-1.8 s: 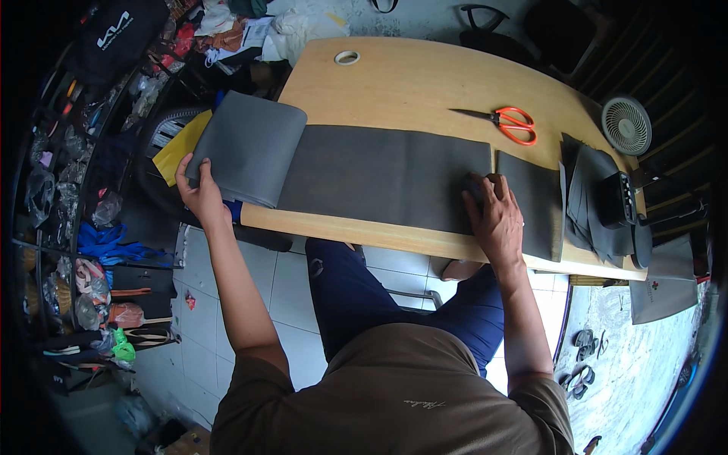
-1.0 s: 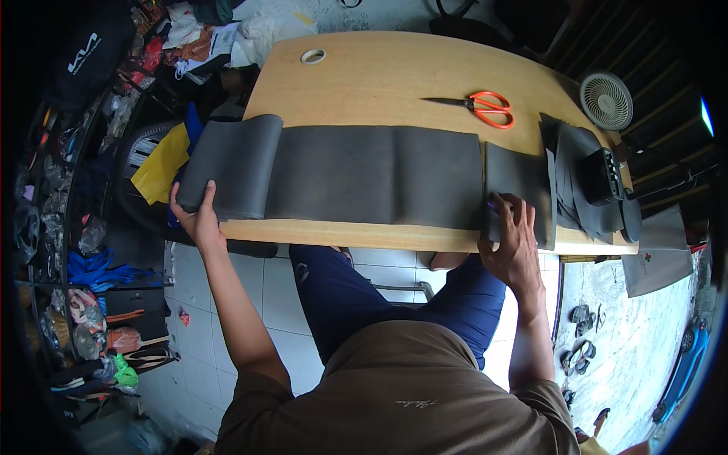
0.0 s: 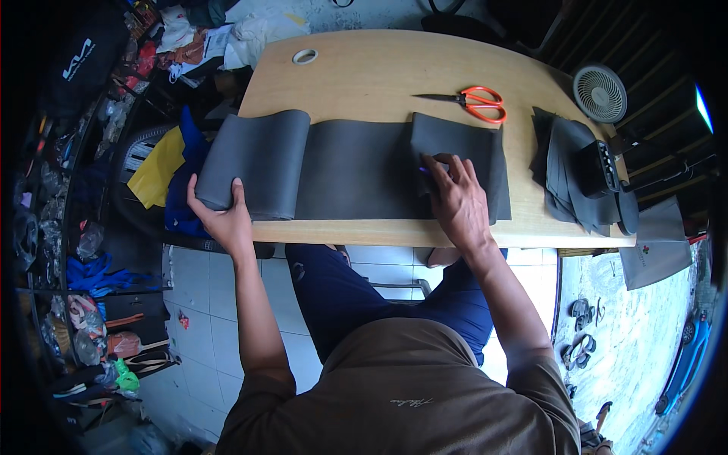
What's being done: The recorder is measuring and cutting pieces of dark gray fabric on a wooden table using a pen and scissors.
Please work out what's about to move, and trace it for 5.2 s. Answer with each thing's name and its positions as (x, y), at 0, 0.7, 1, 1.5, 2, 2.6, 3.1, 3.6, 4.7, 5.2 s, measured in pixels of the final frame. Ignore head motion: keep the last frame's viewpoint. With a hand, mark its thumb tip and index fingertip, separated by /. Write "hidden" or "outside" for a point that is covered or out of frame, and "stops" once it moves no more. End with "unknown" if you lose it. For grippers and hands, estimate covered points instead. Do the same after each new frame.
purple pen with white cap: (424, 171) (428, 192) (429, 196) (471, 186) (510, 179) (506, 180) (500, 182) (501, 181) (497, 184) (491, 185)
left hand: (235, 177)/(195, 170) (232, 177)/(181, 187) (233, 180)/(180, 190) (408, 183)/(411, 148) (415, 191)/(413, 150) (409, 179)/(408, 148) (405, 175)/(406, 150) (399, 171)/(406, 152) (397, 177)/(409, 155) (388, 179)/(410, 160)
right hand: (436, 185)/(427, 151) (433, 205)/(423, 171) (433, 206)/(424, 175) (433, 222)/(430, 179) (509, 172)/(522, 160) (499, 171)/(506, 172) (493, 177)/(508, 159) (497, 178)/(506, 159) (495, 182)/(497, 159) (495, 186)/(493, 160)

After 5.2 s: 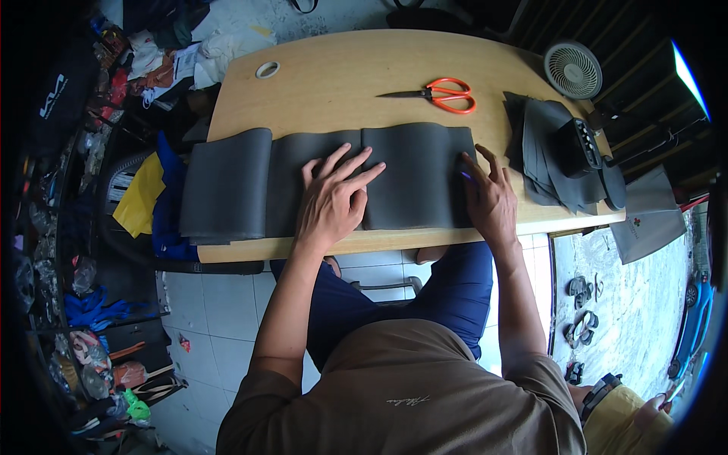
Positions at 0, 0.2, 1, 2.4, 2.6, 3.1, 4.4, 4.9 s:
purple pen with white cap: (466, 176) (465, 178) (488, 155) (471, 161) hidden hidden hidden (479, 165)
left hand: (359, 183)/(379, 161) (361, 182)/(378, 158) (367, 180)/(378, 153) (368, 180)/(372, 151) (369, 183)/(372, 150) (377, 199)/(375, 150) (378, 215)/(370, 138) (378, 215)/(371, 138)
right hand: (471, 177)/(466, 151) (465, 176)/(463, 151) (474, 153)/(471, 139) (476, 161)/(474, 143) (476, 162)/(474, 143) (476, 161)/(474, 142) (478, 161)/(477, 143) (474, 166)/(476, 142)

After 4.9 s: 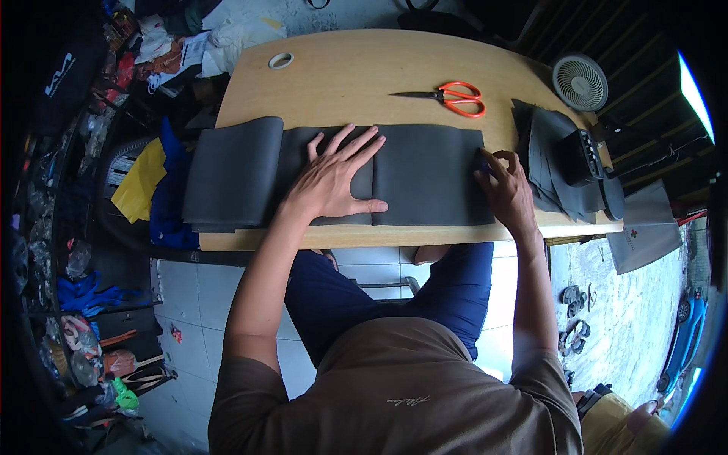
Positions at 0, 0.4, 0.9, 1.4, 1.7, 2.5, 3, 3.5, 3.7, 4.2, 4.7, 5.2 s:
purple pen with white cap: (485, 168) hidden hidden hidden hidden hidden (498, 105) (397, 86) (419, 90) (419, 104) (413, 103) (412, 103)
left hand: (384, 211)/(380, 135) (385, 210)/(380, 135) (390, 195)/(383, 135) (387, 191)/(384, 137) (386, 195)/(393, 152) (384, 209)/(396, 153) (384, 208)/(394, 152) unknown
right hand: (480, 169)/(483, 146) (478, 170)/(482, 146) (481, 170)/(486, 146) (480, 171)/(485, 146) (480, 171)/(485, 145) (480, 170)/(486, 145) (502, 119)/(504, 73) (397, 74)/(389, 51) (382, 73)/(374, 80) (387, 106)/(388, 109) (383, 114)/(388, 119) (382, 115)/(388, 119)

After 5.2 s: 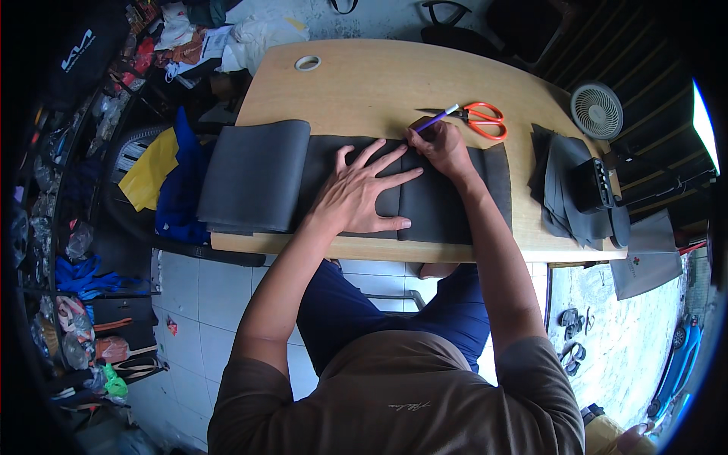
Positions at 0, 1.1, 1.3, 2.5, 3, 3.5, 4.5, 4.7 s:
purple pen with white cap: (435, 119) (443, 116) (465, 114) (433, 217) (433, 217) (433, 217) (435, 117) (436, 119)
right hand: (405, 129)/(410, 133) (416, 118)/(416, 124) (436, 107)/(432, 111) (403, 228)/(406, 225) (403, 229)/(406, 226) (403, 227)/(406, 227) (410, 119)/(414, 126) (411, 123)/(416, 130)

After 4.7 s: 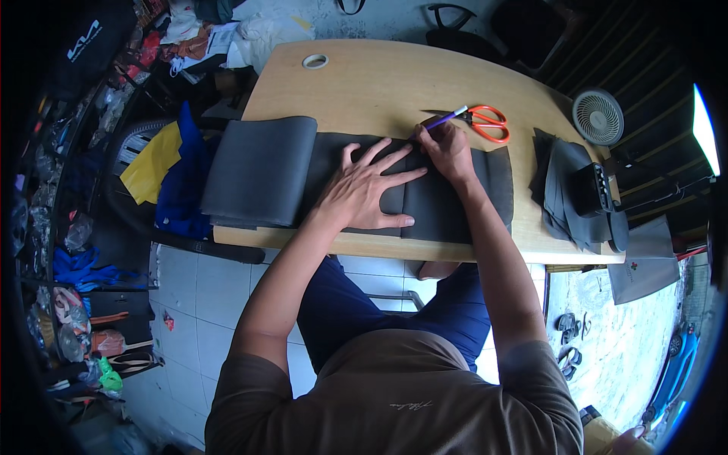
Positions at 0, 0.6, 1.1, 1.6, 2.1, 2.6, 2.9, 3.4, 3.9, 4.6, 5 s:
cut dark gray fabric piece: (455, 191) (455, 191) (455, 191) (455, 191) (455, 191) (455, 191) (455, 191) (456, 194) (464, 186) (515, 148) (558, 172)
purple pen with white cap: (440, 121) (449, 119) (517, 131) (445, 128) (455, 128) (523, 173) (495, 188) hidden hidden (493, 195) (493, 195)
right hand: (416, 124)/(421, 131) (426, 118)/(426, 124) (507, 129)/(506, 121) (464, 134)/(465, 125) (466, 137)/(470, 133) (519, 182)/(524, 179) (495, 203)/(502, 198) (497, 187)/(506, 190) (512, 190)/(512, 187) (591, 181)/(607, 182) (580, 189)/(604, 193)

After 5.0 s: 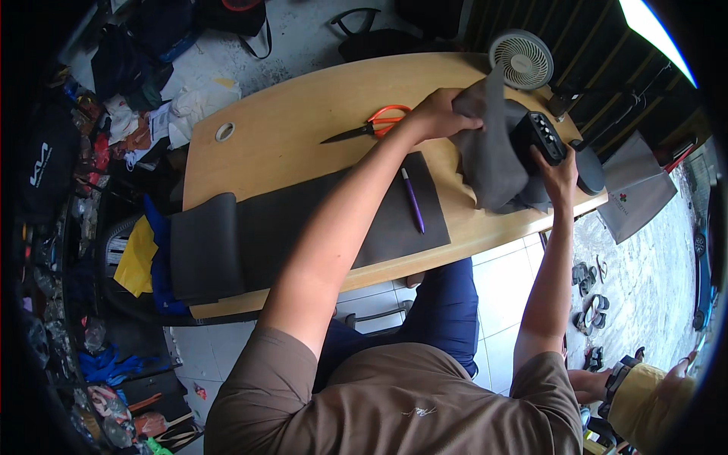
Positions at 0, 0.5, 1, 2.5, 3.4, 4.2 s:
cut dark gray fabric piece: (491, 142) (529, 161) (529, 166) (520, 150) stops
purple pen with white cap: (413, 201) (413, 201) (413, 201) (413, 188) (425, 177) hidden
black box-shaped device: (540, 140) (570, 149) (574, 145) (542, 146) stops
left hand: (486, 124)/(484, 100) (522, 142)/(516, 106) (521, 148)/(516, 112) (260, 240)/(254, 213) (282, 245)/(275, 217) (283, 246)/(276, 218)
right hand: (535, 146)/(566, 138) (572, 145)/(578, 156) (570, 147)/(596, 151) (408, 192)/(423, 177) (438, 178)/(442, 168) (422, 119)/(424, 104)

